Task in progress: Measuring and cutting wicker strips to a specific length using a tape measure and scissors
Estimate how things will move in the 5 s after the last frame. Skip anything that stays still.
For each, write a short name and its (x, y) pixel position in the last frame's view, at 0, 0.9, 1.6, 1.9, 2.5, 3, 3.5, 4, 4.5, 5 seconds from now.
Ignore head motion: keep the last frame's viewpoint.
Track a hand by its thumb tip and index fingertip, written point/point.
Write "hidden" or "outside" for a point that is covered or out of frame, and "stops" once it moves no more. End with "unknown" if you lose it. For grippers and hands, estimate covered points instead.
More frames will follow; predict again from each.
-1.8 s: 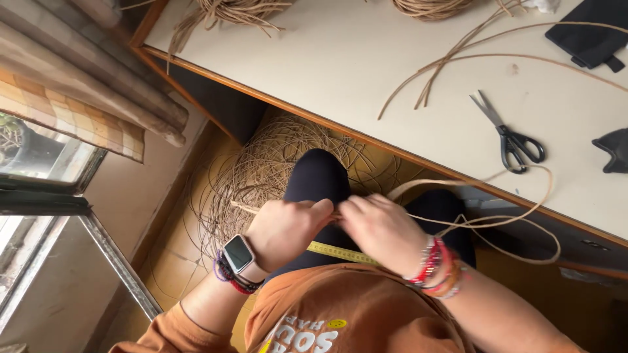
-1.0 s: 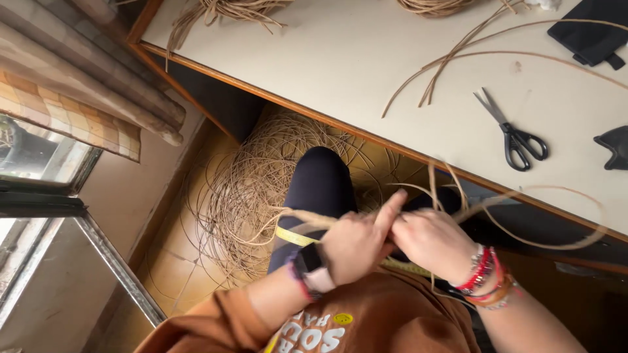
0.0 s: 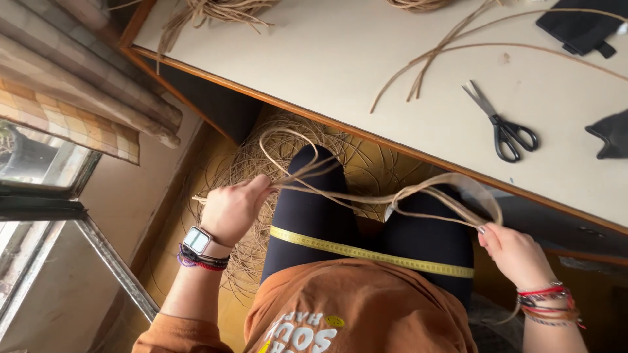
bunch of long wicker strips: (339, 194) (374, 200) (358, 202) (373, 229) (368, 242) (365, 227) (354, 185) (370, 185) (389, 226) (376, 216)
left hand: (273, 190)/(261, 192) (333, 210)/(326, 213) (305, 214)/(303, 212) (320, 237)/(323, 234) (317, 251)/(306, 253) (303, 247)/(294, 244) (293, 186)/(286, 189) (298, 184)/(289, 189) (385, 224)/(374, 231) (292, 206)/(285, 206)
right hand: (485, 231)/(487, 250) (396, 207)/(388, 217) (444, 210)/(476, 195) (502, 196)/(496, 173) (492, 182)/(463, 177) (533, 176)/(494, 159) (528, 254)/(500, 260) (570, 265)/(515, 230) (388, 252)/(393, 199) (472, 244)/(454, 238)

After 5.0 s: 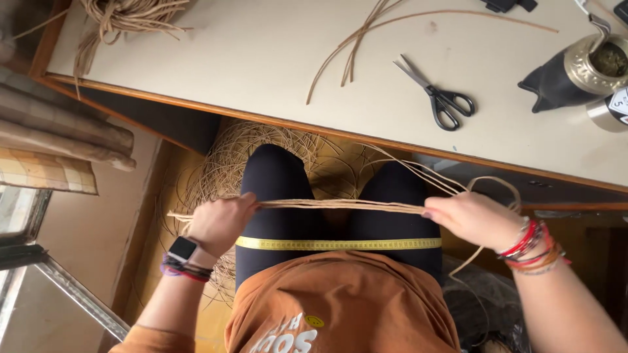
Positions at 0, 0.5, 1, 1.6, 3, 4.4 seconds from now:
bunch of long wicker strips: (339, 204) (350, 202) (360, 213) (305, 191) (333, 203) (370, 209)
left hand: (254, 208)/(247, 210) (302, 210)/(287, 214) (366, 219)/(357, 209) (280, 206)/(275, 206) (264, 207)/(250, 210) (336, 214)/(330, 212)
right hand: (434, 215)/(418, 212) (426, 208)/(437, 215) (361, 221)/(361, 210) (423, 222)/(417, 215) (442, 212)/(452, 225) (428, 219)/(408, 205)

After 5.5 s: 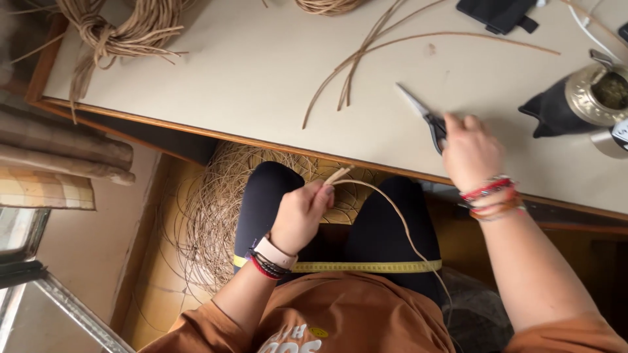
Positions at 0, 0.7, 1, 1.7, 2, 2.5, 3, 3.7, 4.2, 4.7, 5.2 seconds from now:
bunch of long wicker strips: (331, 181) (340, 212) (337, 225) (319, 193) (345, 194) (343, 190) (318, 223) (361, 217) (359, 212) (363, 194) (381, 229)
black-handled scissors: (432, 121) (369, 226) (373, 246) (423, 133) stops
left hand: (329, 187)/(331, 204) (336, 220)/(332, 235) (340, 243)/(339, 262) (322, 201)/(327, 228) (349, 197)/(372, 199) (340, 183)/(353, 199) (212, 170)/(216, 179) (314, 226)/(312, 224) (318, 221)/(323, 176) (281, 181)/(267, 179) (364, 236)/(355, 231)
right hand: (448, 150)/(447, 116) (366, 243)/(357, 241) (379, 261)/(371, 265) (385, 231)/(379, 257) (364, 229)/(367, 252) (364, 226)/(348, 208) (422, 248)/(444, 262) (418, 229)/(437, 239) (401, 226)/(413, 235) (462, 219)/(486, 234) (412, 233)/(401, 233)

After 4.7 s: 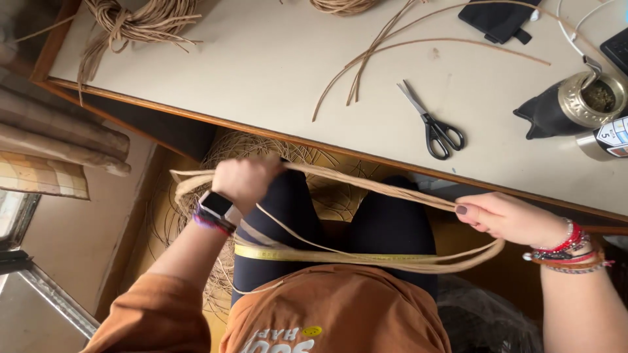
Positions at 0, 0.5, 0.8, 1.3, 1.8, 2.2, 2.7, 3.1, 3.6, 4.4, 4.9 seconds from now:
bunch of long wicker strips: (363, 182) (380, 214) (353, 180) (364, 199) (361, 203) (358, 198) (323, 216) (356, 196) (378, 224) (380, 221) (364, 209)
left hand: (283, 168)/(269, 166) (366, 217)/(357, 214) (271, 172)/(254, 171) (325, 201)/(321, 202) (335, 223)/(331, 165) (309, 201)/(289, 200) (395, 241)/(392, 185) (280, 196)/(265, 197) (388, 231)/(370, 218) (388, 234)/(372, 221) (352, 238)/(347, 174)
right hand: (456, 208)/(478, 223) (409, 220)/(398, 221) (457, 208)/(480, 222) (415, 201)/(432, 210) (422, 221)/(434, 229) (441, 209)/(454, 219) (386, 221)/(400, 235) (459, 212)/(486, 222) (392, 222)/(384, 225) (390, 225)/(408, 230) (410, 224)/(422, 231)

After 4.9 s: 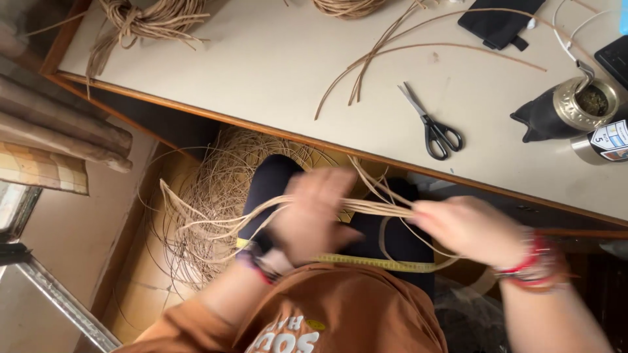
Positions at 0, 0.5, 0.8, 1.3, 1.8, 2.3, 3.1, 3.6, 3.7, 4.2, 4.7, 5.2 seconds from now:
bunch of long wicker strips: (368, 207) (362, 193) (379, 209) (342, 206) (293, 171) (299, 190) (289, 179) (323, 212) (321, 201) (351, 210) (327, 214) (293, 182)
left hand: (355, 236)/(352, 172) (297, 199)/(283, 202) (388, 222)/(386, 187) (330, 211)/(319, 214) (250, 188)/(247, 190) (277, 199)/(272, 198) (260, 190)/(256, 190) (305, 209)/(299, 215) (276, 200)/(271, 203) (360, 223)/(351, 199) (316, 226)/(314, 221) (231, 194)/(232, 193)
right hand: (413, 222)/(425, 230) (455, 210)/(439, 205) (383, 214)/(373, 211) (361, 204)/(363, 187) (390, 209)/(386, 210) (360, 203)/(360, 177) (405, 206)/(412, 165) (347, 220)/(343, 218) (380, 219)/(375, 215) (350, 220)/(357, 212) (344, 203)/(345, 198) (383, 192)/(375, 195)

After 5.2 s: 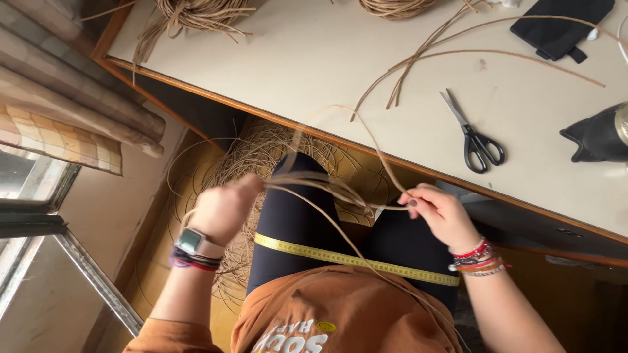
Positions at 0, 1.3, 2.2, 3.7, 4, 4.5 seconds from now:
bunch of long wicker strips: (319, 182) (305, 168) (318, 181) (312, 172) (349, 217) (362, 221)
left hand: (256, 189)/(257, 188) (251, 181)/(247, 180) (283, 194)/(284, 189) (260, 180)/(258, 180) (337, 211)/(334, 222) (315, 213)/(296, 213)
right hand: (410, 200)/(401, 202) (454, 215)/(449, 223) (376, 203)/(363, 190) (480, 228)/(482, 214) (350, 246)/(350, 199) (442, 247)/(423, 236)

